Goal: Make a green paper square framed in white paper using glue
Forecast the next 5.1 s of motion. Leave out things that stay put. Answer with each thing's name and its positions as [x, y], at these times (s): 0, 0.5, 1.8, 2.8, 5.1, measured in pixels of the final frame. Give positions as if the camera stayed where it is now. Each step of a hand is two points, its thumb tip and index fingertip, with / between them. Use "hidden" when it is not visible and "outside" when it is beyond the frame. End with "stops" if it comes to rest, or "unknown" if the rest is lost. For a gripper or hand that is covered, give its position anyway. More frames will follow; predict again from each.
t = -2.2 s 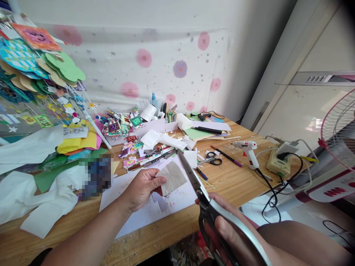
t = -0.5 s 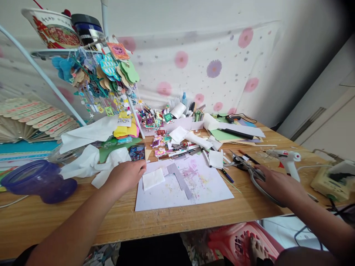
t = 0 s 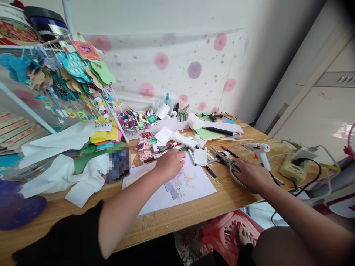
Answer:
large silver scissors: [231, 167] [231, 164] [221, 148] [209, 156] hidden
white paper square: [200, 157] [201, 156] [210, 160] [197, 172] [188, 176]
left hand: [184, 162]/[183, 159] [201, 148]/[200, 144] [178, 159]/[176, 155] [199, 172]/[197, 176] [192, 173]/[190, 172]
right hand: [234, 169]/[233, 162] [235, 167]/[234, 160] [217, 155]/[219, 149] [203, 165]/[205, 152] unknown

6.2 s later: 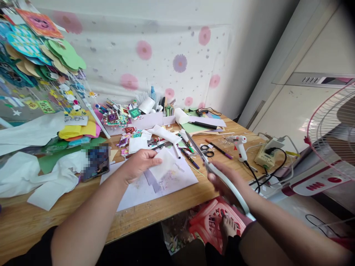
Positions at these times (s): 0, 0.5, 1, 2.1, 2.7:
large silver scissors: [212, 168] [208, 154] [205, 154] [211, 156] [211, 156]
white paper square: [164, 165] [123, 163] [156, 184] [158, 180] [171, 169]
left hand: [164, 163]/[161, 166] [125, 164]/[119, 167] [147, 175]/[138, 183] [144, 169]/[138, 177] [157, 157]/[151, 163]
right hand: [206, 175]/[204, 170] [208, 158]/[210, 152] [200, 157]/[195, 151] [153, 167]/[159, 168] [173, 157]/[178, 156]

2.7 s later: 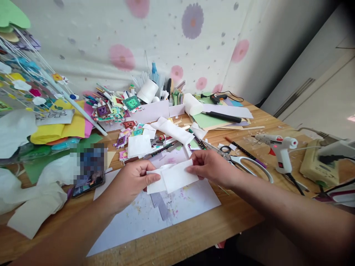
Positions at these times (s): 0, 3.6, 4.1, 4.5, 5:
white paper square: [180, 176] [201, 170] stops
small white paper piece: [156, 181] [155, 173] stops
light green paper sheet: [210, 120] [198, 115] [205, 102] [223, 92] hidden
right hand: [185, 170]/[193, 169] [199, 124]/[200, 120] [212, 95]/[215, 91] [246, 48]/[243, 54] unknown

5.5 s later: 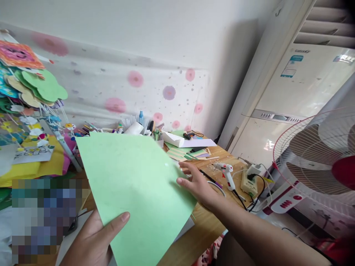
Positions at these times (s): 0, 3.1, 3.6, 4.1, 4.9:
light green paper sheet: [139, 192] hidden [181, 154] [148, 203] [143, 199]
left hand: [129, 210]/[122, 188] [62, 218]/[66, 193] [138, 213]/[144, 189] [119, 252]/[141, 231] [142, 245]/outside

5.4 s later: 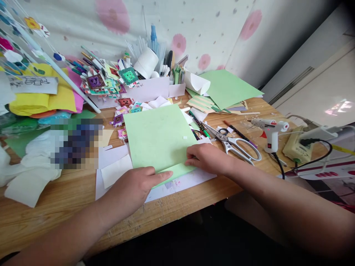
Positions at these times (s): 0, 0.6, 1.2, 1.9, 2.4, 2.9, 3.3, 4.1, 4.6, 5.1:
left hand: [149, 179]/[172, 175] [152, 181]/[170, 174] [146, 180]/[170, 180] [135, 189]/[145, 197] [175, 172]/[177, 167] [175, 172]/[168, 174] [174, 171]/[168, 171] [172, 170]/[173, 169] stops
right hand: [187, 163]/[191, 162] [181, 196]/[172, 179] [201, 179]/[193, 171] [219, 167]/[209, 160] [236, 151]/[233, 143] [199, 163]/[192, 149] [188, 162]/[193, 161] [185, 160]/[184, 155] [181, 185]/[173, 172] [188, 177]/[182, 171]

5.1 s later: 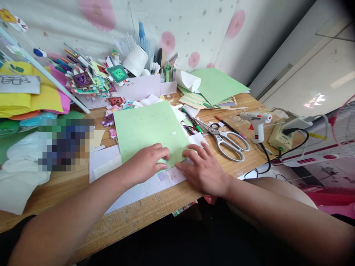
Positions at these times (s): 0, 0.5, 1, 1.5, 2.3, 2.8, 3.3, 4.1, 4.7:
light green paper sheet: [150, 134] [151, 137] [153, 136] [152, 135] [150, 132] [148, 138] [140, 131] [115, 106] [118, 127]
left hand: [167, 165]/[167, 163] [167, 165]/[178, 156] [168, 163]/[178, 159] [168, 161]/[178, 159] [164, 160]/[177, 158] [164, 162]/[176, 153] unknown
right hand: [183, 171]/[177, 166] [197, 163]/[193, 158] [171, 181]/[168, 174] [158, 193]/[155, 180] [184, 177]/[177, 174] [233, 133]/[227, 136] [210, 149]/[206, 147] [207, 140]/[200, 136] [174, 168]/[171, 168]

